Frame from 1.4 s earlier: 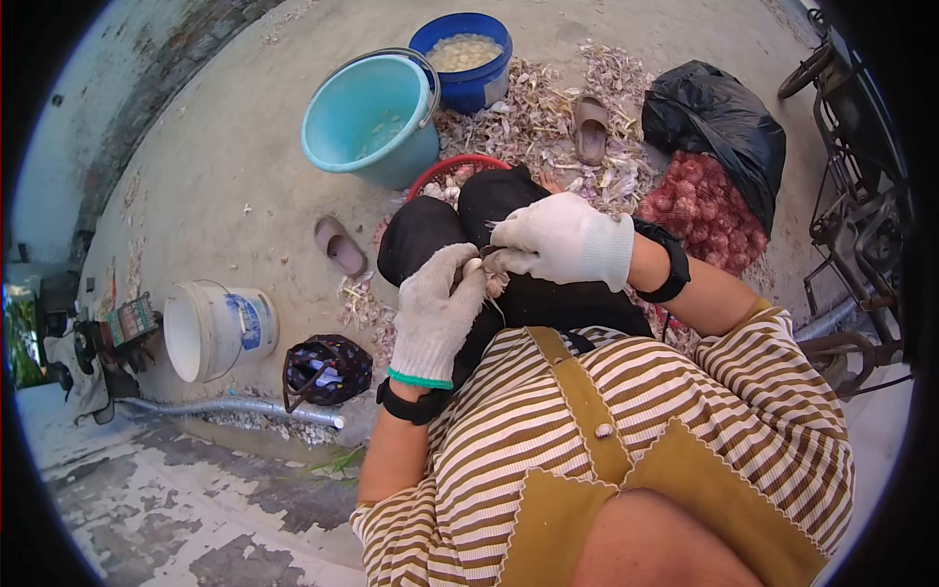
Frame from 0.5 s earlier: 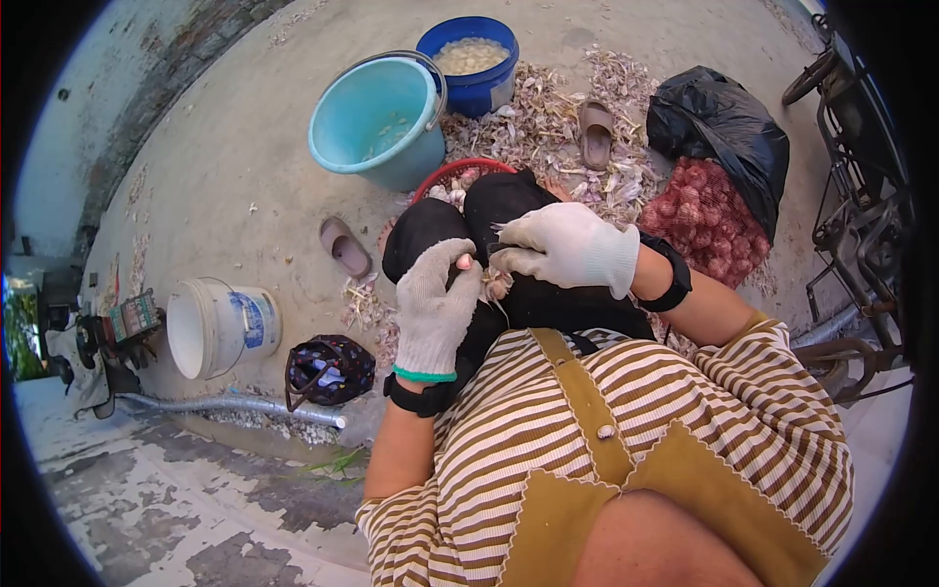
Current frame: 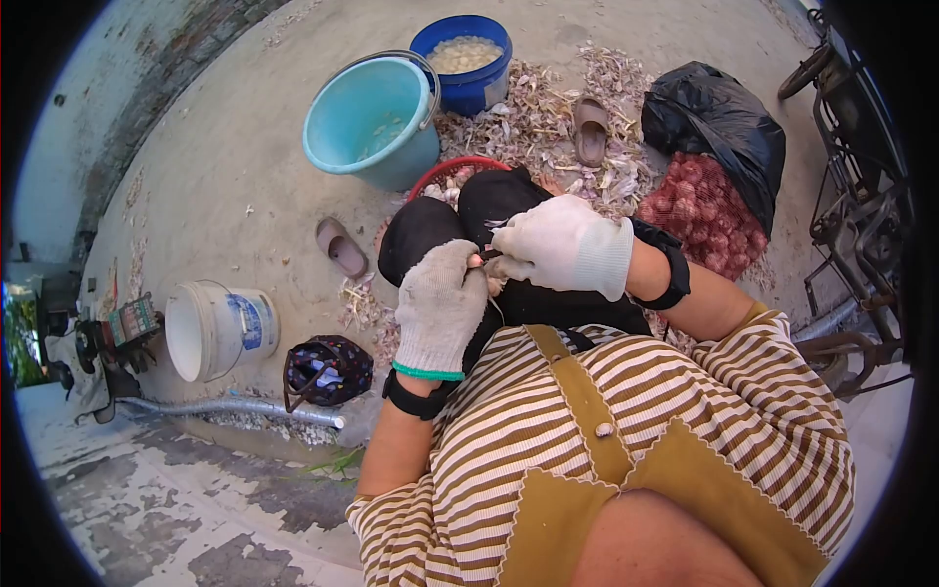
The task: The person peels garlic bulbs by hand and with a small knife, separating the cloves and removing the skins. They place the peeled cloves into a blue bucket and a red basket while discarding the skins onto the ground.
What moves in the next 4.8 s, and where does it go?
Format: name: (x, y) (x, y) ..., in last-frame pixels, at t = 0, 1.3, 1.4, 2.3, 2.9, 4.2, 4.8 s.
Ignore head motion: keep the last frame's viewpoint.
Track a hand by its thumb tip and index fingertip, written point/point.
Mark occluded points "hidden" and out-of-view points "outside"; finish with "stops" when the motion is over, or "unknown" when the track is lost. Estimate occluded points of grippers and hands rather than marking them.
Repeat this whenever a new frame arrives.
small knife: (490, 254) (480, 252) hidden hidden hidden hidden (519, 245)
garlic bulb with stem: (494, 285) (494, 285) (494, 285) (494, 285) (494, 285) (485, 252) (484, 251)
garlic clove: (475, 261) (456, 256) (459, 262) (464, 256) (349, 149) hidden hidden
left hand: (473, 264)/(473, 251) (456, 258)/(467, 236) (454, 260)/(474, 242) (452, 250)/(475, 236) (344, 148)/(358, 146) (464, 250)/(477, 232) (475, 266)/(463, 231)
right hand: (509, 267)/(526, 254) (494, 263)/(498, 252) (496, 265)/(497, 259) (506, 272)/(506, 265) (527, 263)/(526, 265) (490, 257)/(483, 243) (486, 278)/(475, 246)

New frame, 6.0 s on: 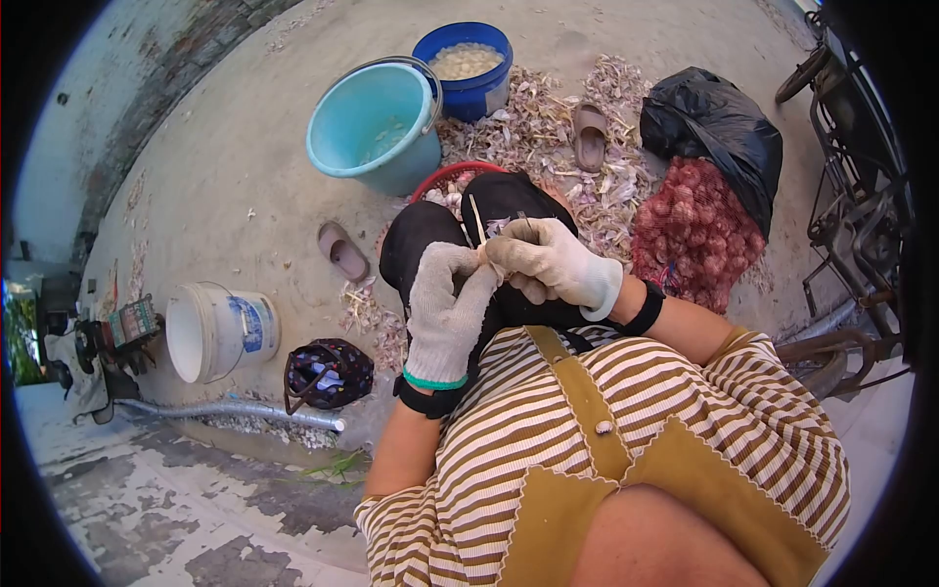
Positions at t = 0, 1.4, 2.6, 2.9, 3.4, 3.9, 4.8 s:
small knife: hidden hidden (502, 248) (506, 250) (503, 235) (508, 222) (496, 239)
garlic bulb with stem: (490, 264) (509, 275) (482, 273) stops
garlic clove: hidden (446, 248) (469, 268) (455, 260) hidden hidden (456, 260)
left hand: (493, 276)/(476, 259) (448, 248)/(450, 230) (463, 269)/(477, 249) (442, 264)/(457, 241) (477, 265)/(485, 236) (470, 256)/(483, 243) (436, 257)/(458, 246)
right hand: (486, 247)/(495, 265) (505, 265)/(507, 253) (507, 290)/(508, 290) (518, 283)/(519, 270) (483, 261)/(494, 262) (486, 256)/(489, 264) (504, 247)/(497, 248)

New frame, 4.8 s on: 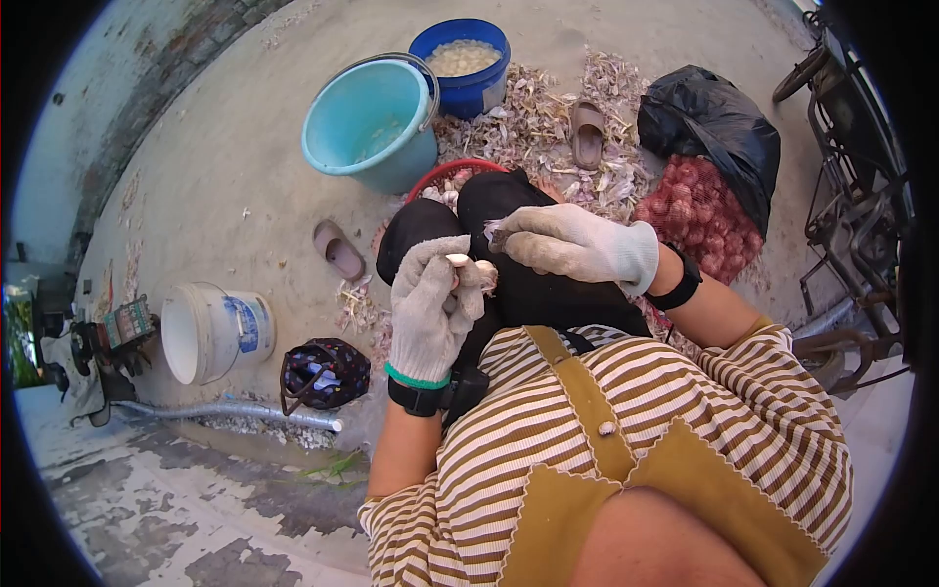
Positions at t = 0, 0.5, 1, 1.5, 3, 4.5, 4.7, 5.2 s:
small knife: (499, 238) (494, 264) (490, 273) (492, 267) (484, 279) hidden (502, 239) (494, 249)
garlic clove: (458, 260) (472, 270) (471, 274) (478, 265) (470, 252) hidden hidden hidden
left hand: (437, 257)/(460, 245) (450, 260)/(469, 253) (454, 264)/(473, 257) (471, 267)/(477, 250) (448, 250)/(456, 241) (504, 280)/(503, 236) (472, 262)/(470, 236) (466, 263)/(467, 239)
right hand: (507, 247)/(499, 248) (505, 282)/(497, 272) (503, 290)/(503, 282) (511, 279)/(504, 266) (504, 292)/(509, 273) (516, 263)/(520, 252) (511, 251)/(520, 247) (502, 268)/(511, 263)

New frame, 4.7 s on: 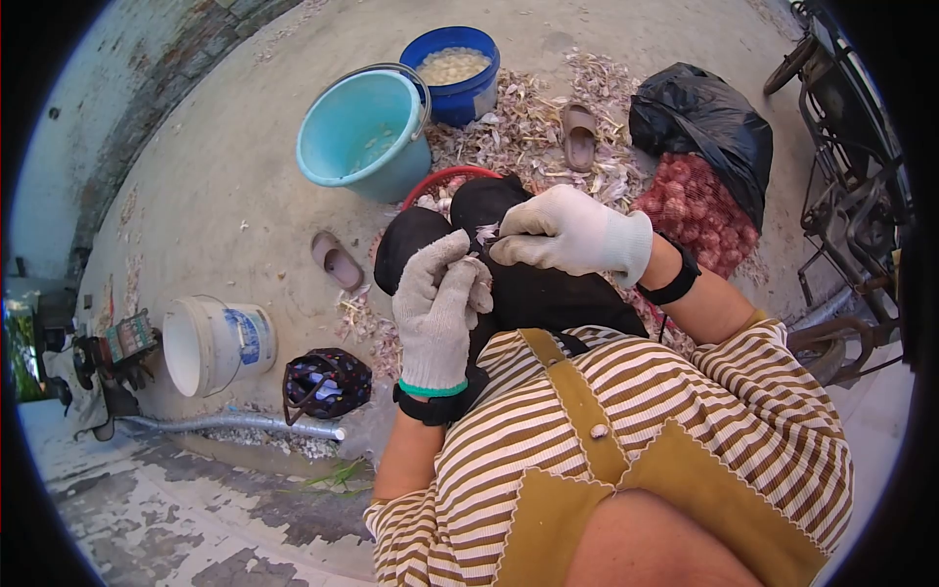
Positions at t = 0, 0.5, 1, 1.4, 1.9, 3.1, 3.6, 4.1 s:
garlic clove: hidden hidden hidden hidden (488, 295) hidden hidden (477, 261)
left hand: (463, 267)/(461, 241) (458, 269)/(457, 244) (468, 273)/(468, 250) (474, 274)/(474, 252) (469, 283)/(486, 274) (467, 263)/(471, 247) (470, 269)/(475, 253) (473, 274)/(471, 242)
right hand: (500, 255)/(510, 251) (492, 272)/(502, 267) (498, 278)/(512, 267) (506, 277)/(513, 267) (512, 298)/(518, 303) (514, 268)/(519, 251) (513, 267)/(520, 249) (502, 255)/(510, 246)

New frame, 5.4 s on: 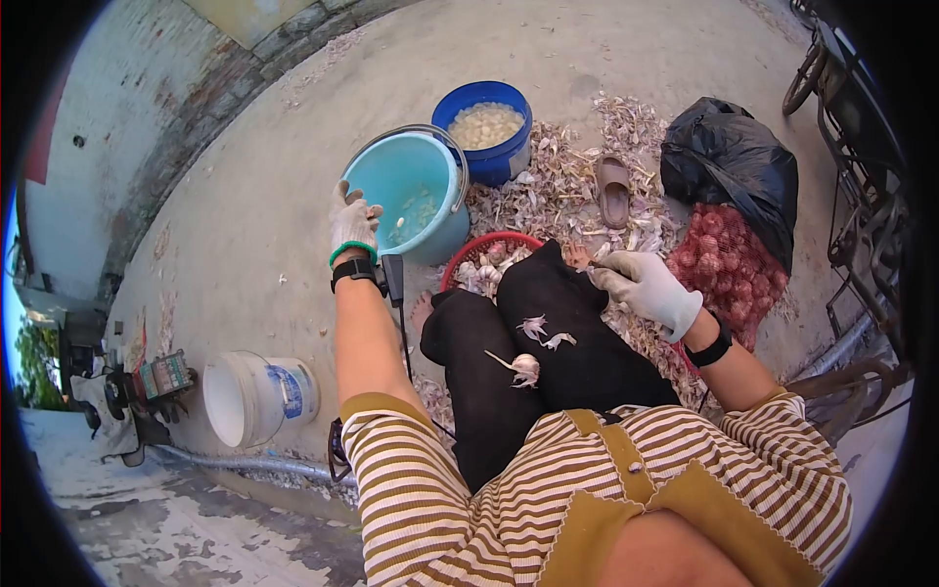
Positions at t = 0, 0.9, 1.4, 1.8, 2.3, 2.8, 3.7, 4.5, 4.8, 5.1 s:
small knife: (596, 266) (531, 269) (573, 285) (567, 325) (552, 340) hidden hidden (558, 332) (557, 340) (558, 346)
garlic clove: hidden hidden hidden (526, 334) (543, 349) (541, 358) (549, 331) (531, 341) (543, 345) (546, 351)
left hand: (363, 203)/(346, 186) (470, 253)/(499, 240) (542, 315)/(548, 298) (505, 323)/(521, 323) (522, 331)/(537, 338) (530, 338)/(546, 333) (541, 347)/(546, 316) (533, 346)/(534, 329) (540, 355)/(540, 335) (546, 361)/(546, 340)
right hand: (597, 279)/(601, 284) (521, 284)/(522, 258) (554, 307)/(552, 339) (573, 339)/(565, 322) (575, 356)/(562, 332) (568, 356)/(555, 354) (563, 335)/(564, 350) (577, 332)/(577, 335) (570, 350)/(572, 344) (570, 354)/(573, 357)

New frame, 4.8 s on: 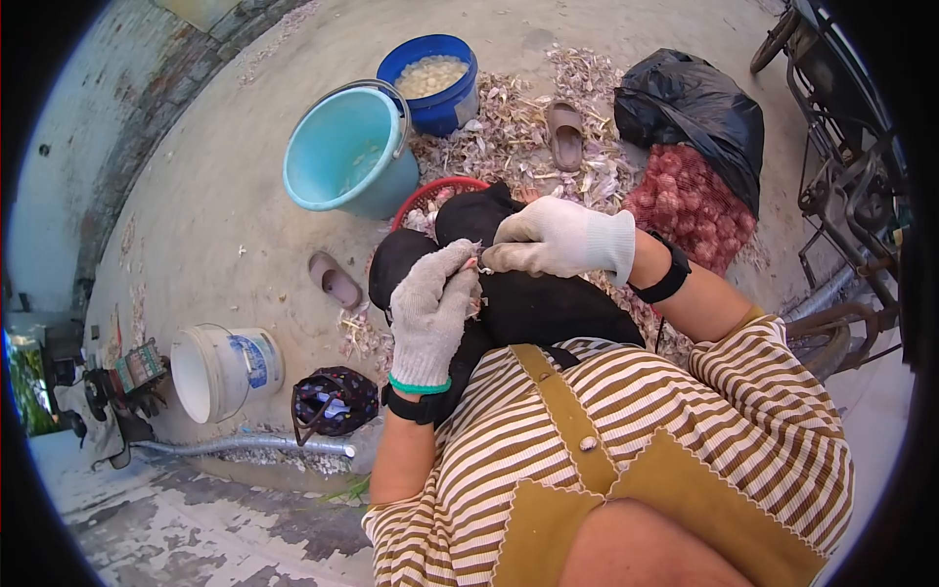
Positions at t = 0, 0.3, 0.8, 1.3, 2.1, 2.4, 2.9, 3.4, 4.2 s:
small knife: (483, 255) (483, 260) (490, 255) (490, 270) (494, 232) (502, 213) (488, 244) (507, 205) hidden
garlic clove: (469, 263) (471, 266) (453, 263) (478, 280) (473, 260) (484, 257) (478, 257) (473, 257) hidden
left hand: (467, 274)/(466, 253) (470, 276)/(470, 254) (448, 261)/(461, 246) (471, 280)/(479, 268) (460, 264)/(466, 248) (478, 268)/(477, 248) (469, 266)/(471, 254) (466, 272)/(478, 273) (424, 264)/(425, 248)
right hand: (495, 263)/(502, 261) (494, 266)/(503, 274) (503, 257)/(509, 265) (494, 269)/(525, 288) (491, 243)/(498, 253) (479, 239)/(486, 253) (479, 255)/(486, 245) (482, 217)/(480, 230) (464, 214)/(466, 233)

